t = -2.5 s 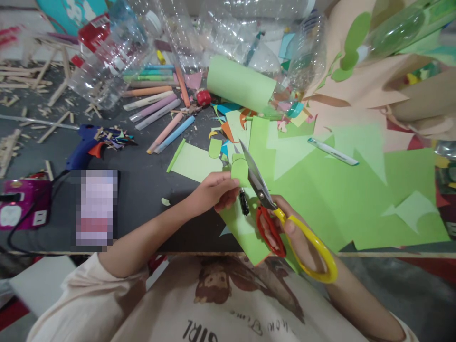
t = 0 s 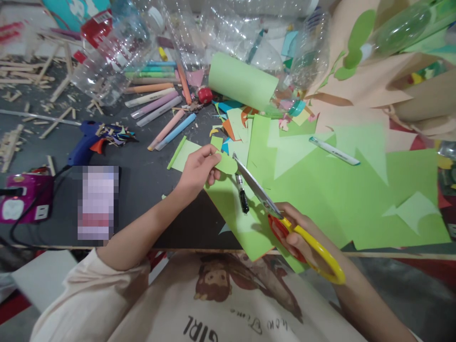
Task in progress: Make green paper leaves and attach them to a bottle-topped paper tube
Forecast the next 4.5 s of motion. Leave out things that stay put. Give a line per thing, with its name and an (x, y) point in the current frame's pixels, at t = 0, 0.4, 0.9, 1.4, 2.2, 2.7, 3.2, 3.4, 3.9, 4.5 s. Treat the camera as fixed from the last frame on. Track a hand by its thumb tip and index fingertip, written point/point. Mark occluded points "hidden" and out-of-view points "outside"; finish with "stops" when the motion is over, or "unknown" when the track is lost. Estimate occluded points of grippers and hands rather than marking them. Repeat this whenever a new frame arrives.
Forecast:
red and yellow scissors: (282, 219) (288, 216) (307, 156) stops
green paper leaf cutout: (227, 164) (227, 164) (230, 151) (209, 139) (231, 153) (239, 164) (239, 162) (238, 163) (241, 162) (244, 165)
black pen: (242, 193) (242, 193) (242, 193) (241, 186) (260, 143) stops
left hand: (223, 157)/(216, 164) (223, 155)/(215, 163) (229, 154)/(216, 151) (217, 143)/(204, 149) (233, 161)/(219, 157) (225, 153)/(227, 159) (225, 151)/(225, 154) (223, 153)/(224, 155) (239, 175)/(232, 176) (244, 173)/(238, 177)
right hand: (287, 237)/(262, 217) (285, 229)/(274, 211) (311, 158)/(309, 148) (227, 181)/(231, 158) (237, 166)/(236, 164) (238, 166)/(244, 170) (240, 166)/(244, 163) (239, 168)/(243, 166) (239, 170)/(244, 164) (243, 163)/(251, 160)

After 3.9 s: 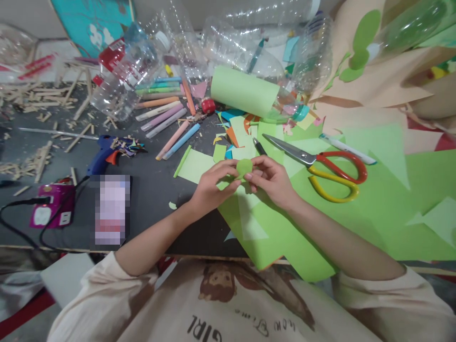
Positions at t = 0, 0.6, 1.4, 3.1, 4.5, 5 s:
blue hot glue gun: (106, 150) (106, 150) (106, 150) (91, 120) (201, 152) (204, 153)
left hand: (243, 182)/(236, 183) (247, 181)/(241, 184) (242, 183)/(244, 165) (107, 135)/(86, 125) (203, 167)/(191, 152) (205, 168)/(190, 152)
right hand: (242, 178)/(247, 171) (246, 171)/(254, 167) (241, 178)/(243, 169) (240, 176)/(236, 149) (237, 182)/(235, 144) (238, 182)/(236, 144)

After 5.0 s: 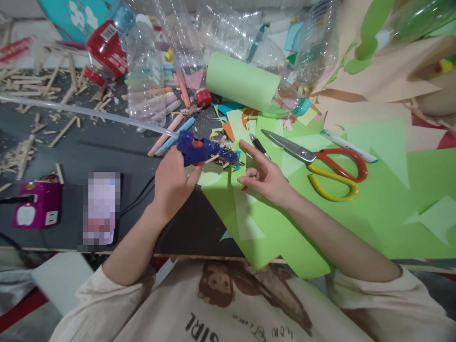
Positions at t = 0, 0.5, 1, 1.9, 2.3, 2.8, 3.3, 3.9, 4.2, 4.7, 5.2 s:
green paper leaf cutout: (239, 168) (240, 168) (241, 166) (242, 161) (242, 161) (242, 160) (243, 159) (242, 161) (242, 162) (241, 164) (238, 168)
blue hot glue gun: (199, 149) (200, 149) (198, 148) (197, 147) (155, 135) (79, 137) (85, 146) stops
small green paper piece: (215, 150) (215, 150) (215, 150) (215, 150) (215, 150) (215, 150) (215, 150) (216, 148) (212, 143) (218, 144) (229, 161)
left hand: (201, 165)/(185, 148) (198, 164)/(183, 147) (195, 163)/(183, 145) (192, 162)/(183, 145) (167, 152)/(150, 137) (99, 151)/(85, 148) (208, 160)/(213, 149) (214, 153)/(220, 143) (208, 144)/(212, 141) (226, 157)/(216, 142) (228, 156)/(224, 154)
right hand: (235, 181)/(233, 140) (235, 179)/(234, 138) (236, 176)/(237, 135) (238, 173)/(243, 131) (238, 174)/(243, 129) (238, 175)/(243, 130) (239, 174)/(243, 131) (239, 174)/(240, 136) (240, 174)/(238, 137) (239, 176)/(235, 145) (236, 181)/(231, 145)

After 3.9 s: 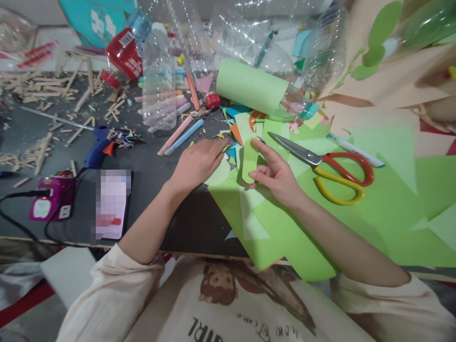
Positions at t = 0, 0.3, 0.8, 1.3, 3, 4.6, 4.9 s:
green paper leaf cutout: (249, 161) (249, 163) (248, 164) (246, 168) (243, 176) stops
small green paper piece: (224, 148) (220, 144) (227, 145) (237, 161) hidden hidden hidden
left hand: (222, 154)/(227, 144) (216, 144)/(220, 142) (234, 157)/(225, 142) (236, 156)/(232, 155) (244, 165)/(240, 167) stops
right hand: (246, 174)/(247, 137) (247, 175)/(246, 138) (246, 176)/(242, 146) (243, 181)/(239, 146) unknown

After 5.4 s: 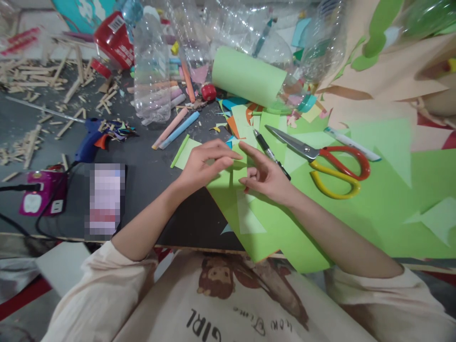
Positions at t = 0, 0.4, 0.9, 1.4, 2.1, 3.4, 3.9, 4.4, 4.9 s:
green paper leaf cutout: (240, 166) (245, 160) (244, 157) (237, 151) (241, 153) (239, 169) (238, 170) (239, 171) (240, 173)
left hand: (234, 160)/(238, 163) (232, 144)/(229, 147) (241, 165)/(235, 146) (242, 161)/(228, 143) (238, 166)/(237, 151) (241, 165)/(237, 168) (240, 166)/(237, 170) (240, 167)/(237, 172) (239, 170)/(237, 176)
right hand: (237, 181)/(234, 141) (242, 175)/(245, 137) (244, 175)/(242, 145) (250, 175)/(250, 156) (250, 168)/(244, 168) (240, 168)/(243, 167) (240, 168)/(243, 173) (244, 166)/(245, 172) (239, 170)/(245, 174)

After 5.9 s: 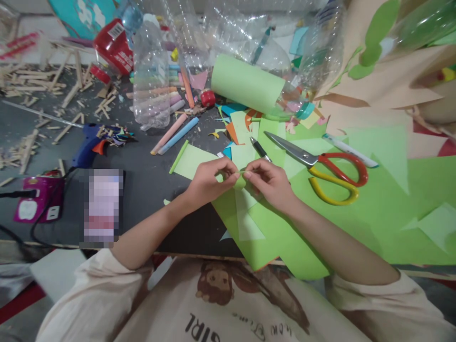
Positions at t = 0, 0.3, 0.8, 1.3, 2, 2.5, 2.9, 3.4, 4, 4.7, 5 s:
green paper leaf cutout: (239, 178) (238, 179) (239, 178) (237, 178) (237, 178) (236, 179) (218, 154) (219, 164) hidden hidden hidden
black pen: (261, 152) (261, 152) (261, 152) (261, 152) (261, 152) (261, 152) (261, 152) (276, 149) (277, 155) stops
long green paper strip: (272, 150) (272, 150) (272, 150) (272, 150) (272, 150) (272, 150) (272, 150) (272, 150) (261, 153) (237, 157) (224, 149)
left hand: (240, 174)/(233, 179) (241, 175)/(234, 179) (237, 173)/(232, 177) (232, 172)/(230, 176) (234, 174)/(235, 177) (234, 174)/(233, 178) (216, 148)/(215, 154) (219, 154)/(221, 155) (226, 158)/(214, 167) (240, 169)/(249, 153) (236, 165)/(240, 149)
right hand: (239, 174)/(246, 179) (240, 174)/(244, 179) (240, 172)/(244, 176) (239, 173)/(245, 177) (237, 174)/(242, 178) (236, 176)/(242, 179) (250, 164)/(249, 166) (246, 170)/(248, 159) (237, 192)/(244, 172) (240, 195)/(243, 198) (245, 183)/(244, 170)

